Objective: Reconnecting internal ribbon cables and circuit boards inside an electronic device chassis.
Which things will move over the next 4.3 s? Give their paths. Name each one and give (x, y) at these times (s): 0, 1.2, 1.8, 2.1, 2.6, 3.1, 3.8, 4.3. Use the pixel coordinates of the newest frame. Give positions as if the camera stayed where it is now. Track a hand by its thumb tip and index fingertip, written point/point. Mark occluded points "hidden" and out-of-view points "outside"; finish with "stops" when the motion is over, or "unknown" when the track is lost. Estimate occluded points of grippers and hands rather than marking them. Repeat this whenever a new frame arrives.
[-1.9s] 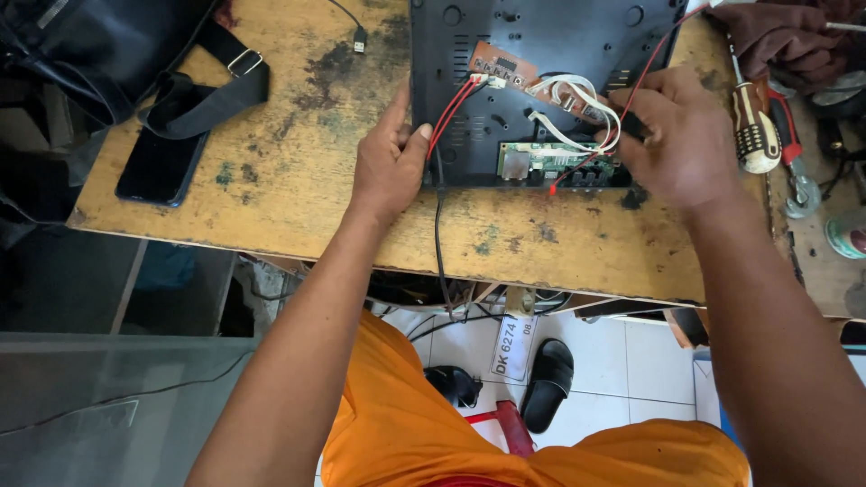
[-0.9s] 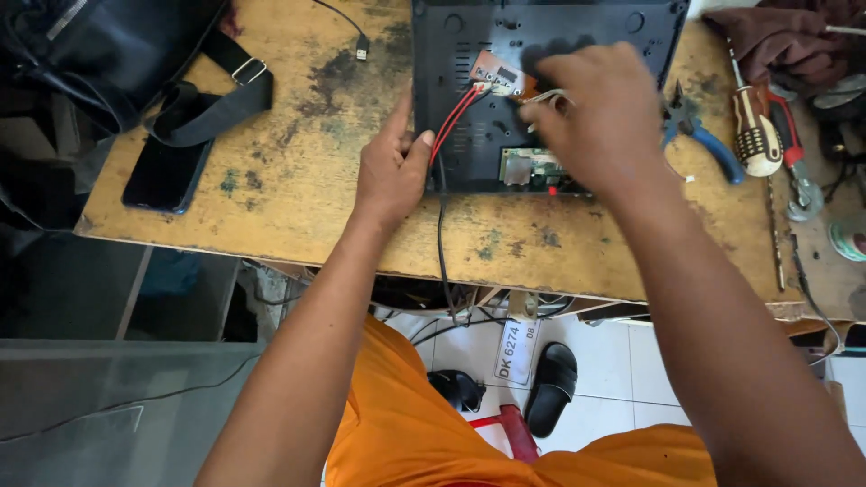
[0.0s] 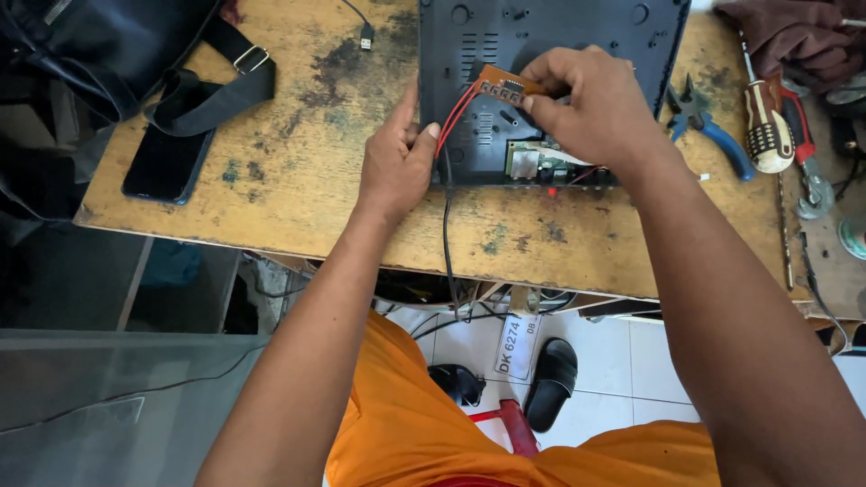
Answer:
long brown display circuit board: (520, 92) (527, 98) (553, 108) (553, 108) (547, 109) (542, 105) (534, 106) (534, 106)
white ribbon cable: hidden (552, 121) (605, 120) (605, 120) (590, 113) (551, 109) (603, 119) (608, 114)
thin red-black wire with connectors: (585, 174) (585, 174) (644, 141) (614, 161) (595, 162) hidden hidden (647, 124)
right hand: (528, 99)/(528, 97) (546, 80)/(535, 66) (641, 170)/(644, 160) (619, 170)/(624, 132) (612, 150)/(604, 140) (563, 125)/(556, 101) (595, 168)/(579, 169) (622, 189)/(602, 184)

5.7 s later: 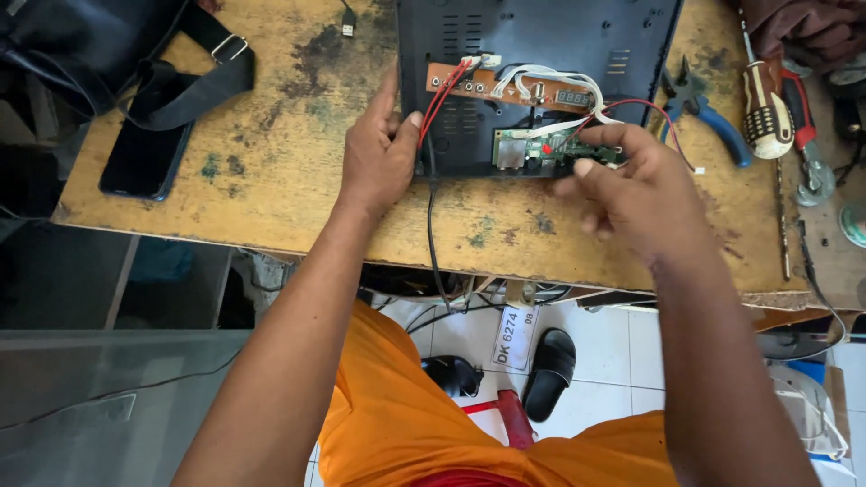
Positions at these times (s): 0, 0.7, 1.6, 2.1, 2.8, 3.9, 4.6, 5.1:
green main circuit board: (556, 152) (552, 151) (552, 151) (549, 152) (539, 152) (531, 150) (557, 151) (557, 151)
right hand: (578, 166)/(580, 143) (555, 152)/(563, 144) (580, 134)/(574, 121) (570, 132)/(562, 134) (560, 138)/(560, 132) (555, 140)/(553, 141) (610, 154)/(574, 136) (657, 145)/(639, 135)

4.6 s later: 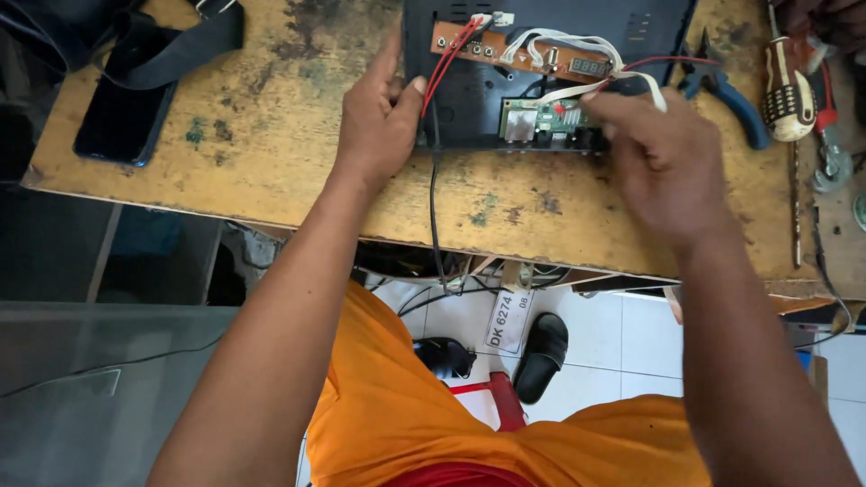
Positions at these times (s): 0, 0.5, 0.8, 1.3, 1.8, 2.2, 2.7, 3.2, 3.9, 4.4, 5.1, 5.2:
right hand: (624, 127)/(587, 105) (673, 119)/(655, 107) (639, 124)/(635, 108) (637, 118)/(641, 120) (607, 121)/(607, 91) (563, 119)/(568, 102) (616, 135)/(585, 130) (658, 137)/(652, 130) (622, 142)/(625, 133) (648, 138)/(642, 134) (661, 113)/(655, 114) (655, 109)/(651, 112)

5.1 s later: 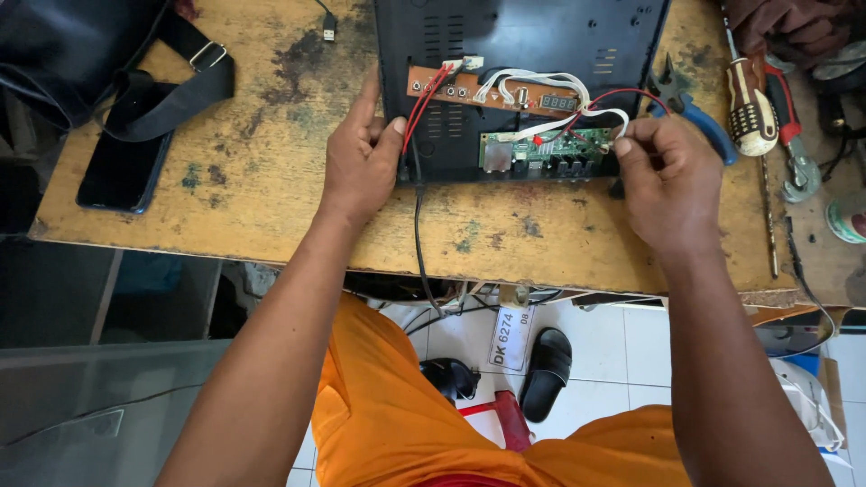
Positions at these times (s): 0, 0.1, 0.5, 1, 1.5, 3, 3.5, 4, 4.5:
green main circuit board: (545, 153) (545, 153) (545, 153) (545, 153) (523, 152) (517, 152) (515, 152) (528, 152) (515, 153)
right hand: (627, 141)/(622, 141) (621, 137)/(618, 140) (610, 139)/(605, 146) (554, 165)/(555, 161) (536, 152)/(537, 148) (533, 147)/(532, 143) (533, 150)/(530, 147) (558, 151)/(548, 141) (548, 169)/(538, 159)

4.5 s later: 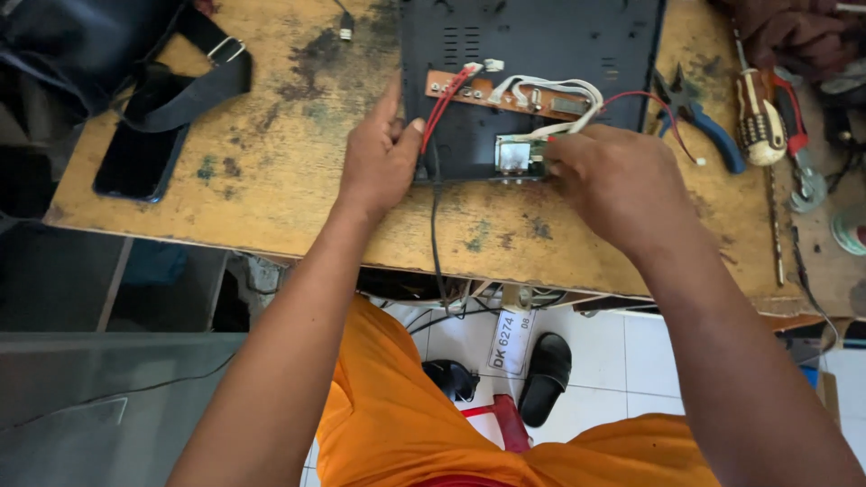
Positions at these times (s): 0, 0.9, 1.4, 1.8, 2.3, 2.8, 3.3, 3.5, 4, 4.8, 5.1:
right hand: (561, 172)/(552, 162) (561, 159)/(550, 156) (556, 156)/(546, 156) (558, 155)/(551, 154) (547, 153)/(546, 152) (557, 155)/(546, 151) (570, 162)/(567, 162) (565, 169)/(561, 164) (550, 173)/(547, 173) (560, 154)/(567, 167) (562, 165)/(561, 168)

